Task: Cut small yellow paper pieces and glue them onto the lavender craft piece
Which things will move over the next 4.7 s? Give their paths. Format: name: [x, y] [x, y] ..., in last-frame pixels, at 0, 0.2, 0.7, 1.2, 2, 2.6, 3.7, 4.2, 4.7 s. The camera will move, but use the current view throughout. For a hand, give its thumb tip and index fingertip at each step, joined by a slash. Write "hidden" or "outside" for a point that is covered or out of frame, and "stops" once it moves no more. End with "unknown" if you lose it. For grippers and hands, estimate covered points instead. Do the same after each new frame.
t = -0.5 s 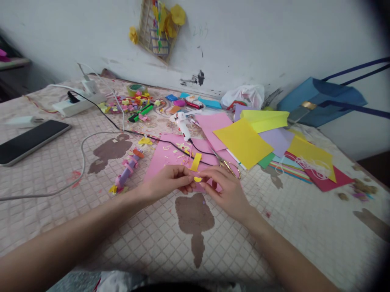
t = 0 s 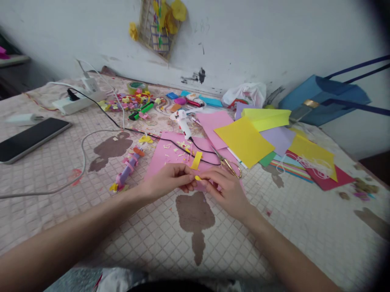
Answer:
gold-handled scissors: [227, 164] [227, 164] [227, 164] [227, 164] [227, 164] [227, 164] [228, 163] [217, 180] [213, 185]
small yellow paper piece: [197, 178] [197, 179] [200, 177] [198, 178] [197, 177] [195, 176] [187, 163] stops
left hand: [196, 178]/[196, 182] [197, 178]/[195, 182] [198, 177]/[198, 179] [199, 180]/[197, 179] [199, 180]/[196, 181] [197, 177]/[193, 179] [187, 163]/[185, 165] [185, 159]/[182, 161] [186, 160]/[183, 162]
right hand: [203, 182]/[198, 180] [202, 182]/[198, 180] [205, 180]/[202, 183] [204, 182]/[197, 182] [201, 180]/[202, 184] [200, 180]/[201, 185] [225, 165]/[227, 164] [213, 184]/[224, 192] [207, 190]/[222, 196]

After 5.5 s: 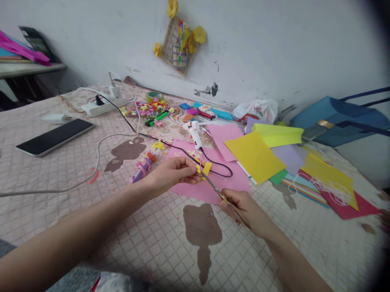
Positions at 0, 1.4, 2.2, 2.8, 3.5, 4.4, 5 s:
right hand: [217, 202]/[231, 211] [220, 202]/[230, 213] [218, 202]/[231, 213] [219, 200]/[230, 212] [222, 206]/[228, 216] [225, 204]/[232, 217] [221, 207]/[231, 216]

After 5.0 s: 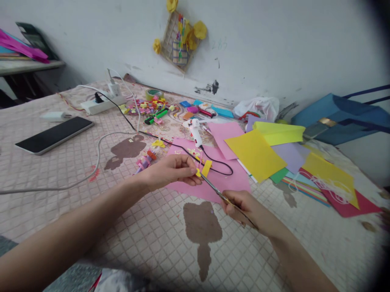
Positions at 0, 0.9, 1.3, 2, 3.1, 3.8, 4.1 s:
right hand: [221, 205]/[231, 214] [223, 201]/[232, 210] [218, 201]/[227, 208] [217, 198]/[223, 210] [217, 198]/[225, 210] stops

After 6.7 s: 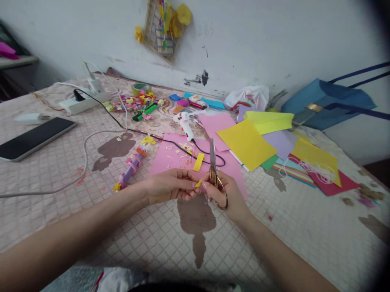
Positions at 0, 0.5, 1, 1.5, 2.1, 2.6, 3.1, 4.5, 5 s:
gold-handled scissors: [215, 176] [213, 178] [214, 176] [211, 184] [213, 188] [213, 189] [213, 189] [209, 187] [208, 187]
small yellow paper piece: [199, 184] [199, 186] [197, 175] [189, 162] [187, 163] [186, 164] [186, 164] [189, 162] [191, 165]
left hand: [201, 185]/[202, 184] [201, 186]/[204, 182] [198, 176]/[196, 177] [189, 161]/[185, 163] [188, 163]/[185, 164] [187, 163]/[183, 165] [187, 163]/[184, 164] [190, 161]/[186, 165] [192, 165]/[188, 168]
right hand: [202, 184]/[201, 186] [201, 183]/[202, 185] [203, 179]/[204, 186] [207, 188]/[209, 200] [207, 192]/[219, 201] [206, 192]/[221, 201] [206, 193]/[222, 200] [207, 189]/[209, 202] [205, 189]/[209, 201]

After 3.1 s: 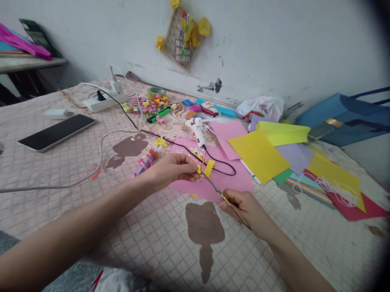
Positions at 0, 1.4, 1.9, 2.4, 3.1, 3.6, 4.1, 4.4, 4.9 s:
left hand: [199, 168]/[196, 169] [203, 168]/[199, 171] [206, 172]/[200, 174] [206, 174]/[201, 175] [205, 172]/[200, 173] [204, 170]/[199, 172] [205, 171]/[200, 173] stops
right hand: [217, 202]/[233, 211] [219, 198]/[219, 211] [217, 197]/[219, 211] [215, 196]/[217, 209] [216, 196]/[217, 208] [215, 197]/[217, 210] stops

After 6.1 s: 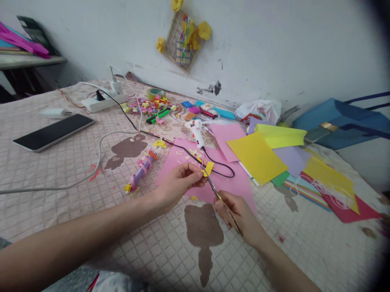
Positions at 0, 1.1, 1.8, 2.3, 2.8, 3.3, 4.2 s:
gold-handled scissors: [220, 199] [226, 193] [225, 201] stops
right hand: [212, 199]/[221, 213] [220, 195]/[228, 208] [221, 202]/[229, 216] stops

